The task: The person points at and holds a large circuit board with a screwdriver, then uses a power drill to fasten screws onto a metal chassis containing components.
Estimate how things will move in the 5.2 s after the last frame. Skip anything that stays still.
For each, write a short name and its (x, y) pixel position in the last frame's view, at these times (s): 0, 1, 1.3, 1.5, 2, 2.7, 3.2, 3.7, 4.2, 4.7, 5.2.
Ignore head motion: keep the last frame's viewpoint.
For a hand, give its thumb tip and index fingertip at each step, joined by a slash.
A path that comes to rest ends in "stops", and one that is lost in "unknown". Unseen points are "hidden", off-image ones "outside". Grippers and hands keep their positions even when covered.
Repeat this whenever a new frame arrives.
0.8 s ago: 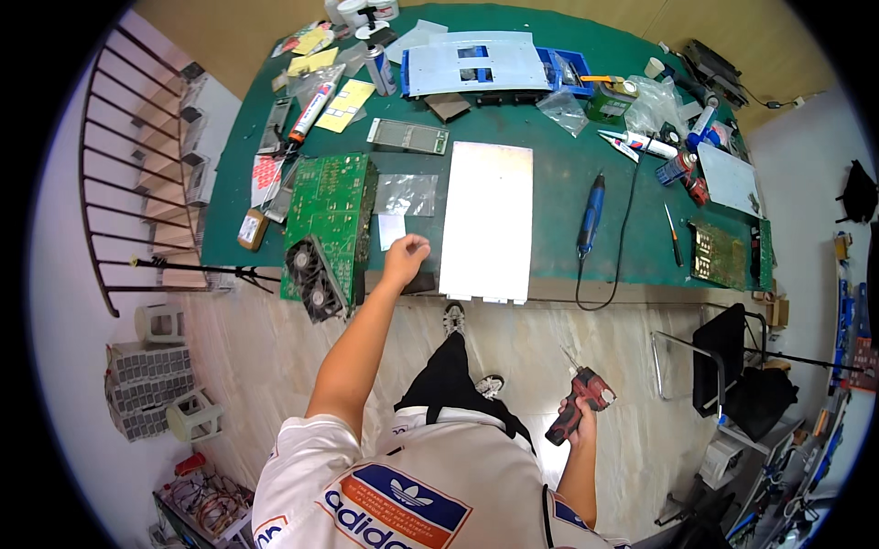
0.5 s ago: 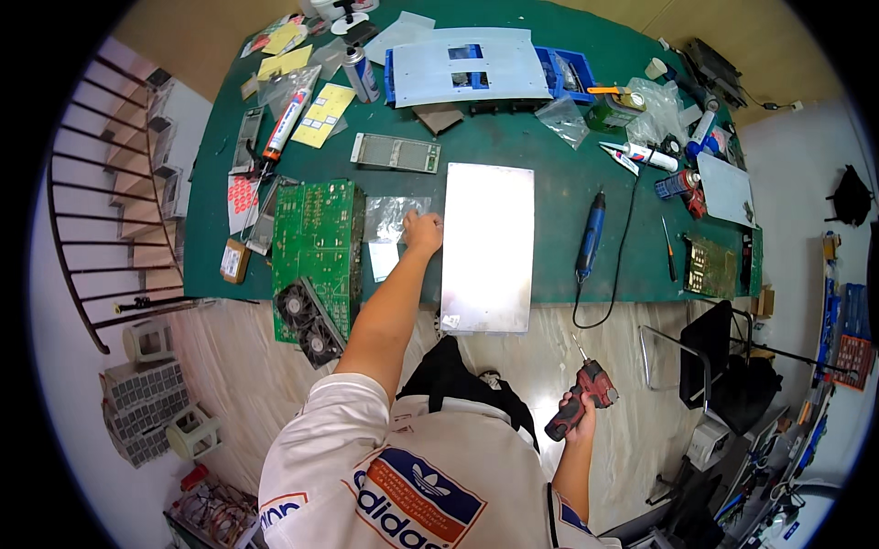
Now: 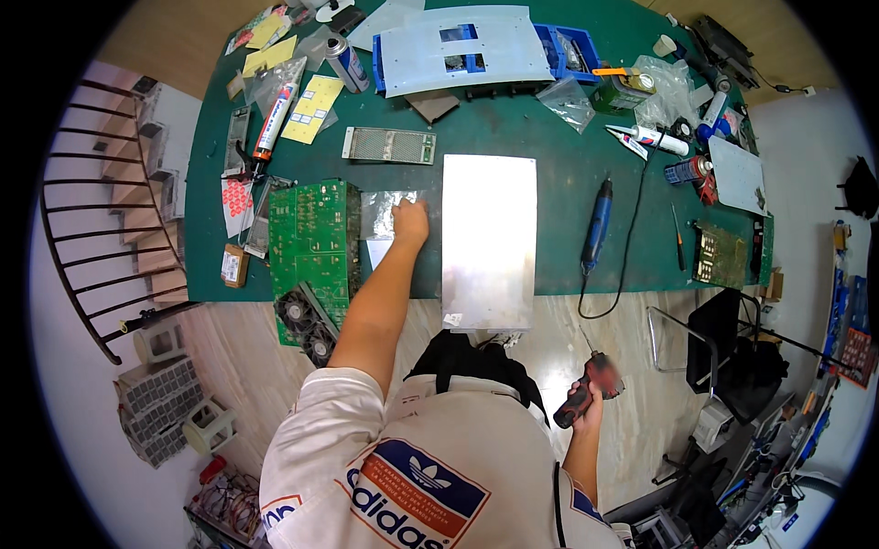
small clear plastic bag: (390, 213) (361, 211) (360, 211) (377, 227) (408, 243) stops
left hand: (424, 214)/(424, 210) (338, 220)/(348, 214) (338, 222)/(340, 214) (368, 236)/(374, 226) (475, 335)/(497, 301) (474, 328)/(483, 295) stops
right hand: (592, 382)/(587, 376) (582, 382)/(578, 375) (570, 396)/(570, 388) (570, 399)/(576, 390) (513, 386)/(518, 374) (480, 357)/(484, 346) (479, 351)/(480, 340) (493, 354)/(492, 336) (484, 353)/(483, 344) stops

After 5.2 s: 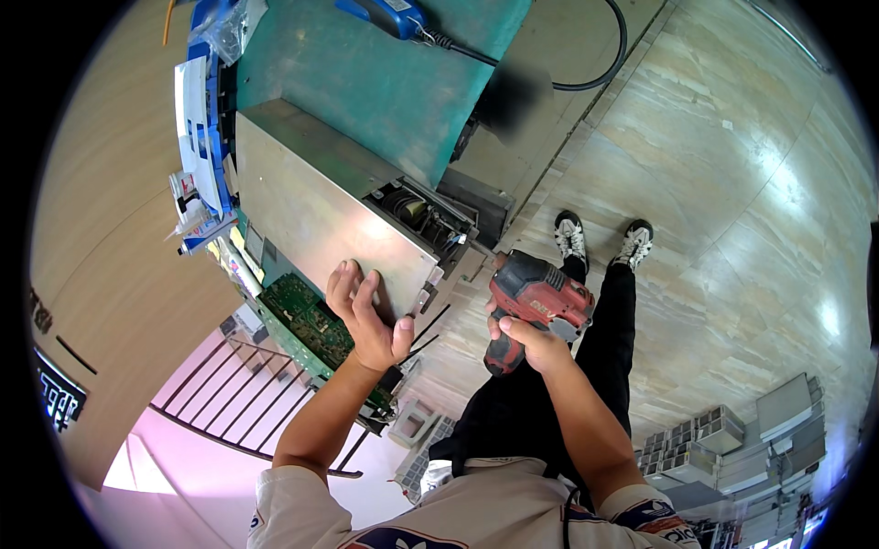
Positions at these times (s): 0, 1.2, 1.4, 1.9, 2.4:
left hand: (408, 317)/(371, 271) (452, 322)/(482, 316) (467, 272)/(514, 264) (458, 357)/(470, 352) (348, 287)/(339, 264)
right hand: (501, 323)/(499, 293) (529, 346)/(526, 316) (548, 373)/(552, 322) (569, 432)/(574, 381) (547, 442)/(550, 394)

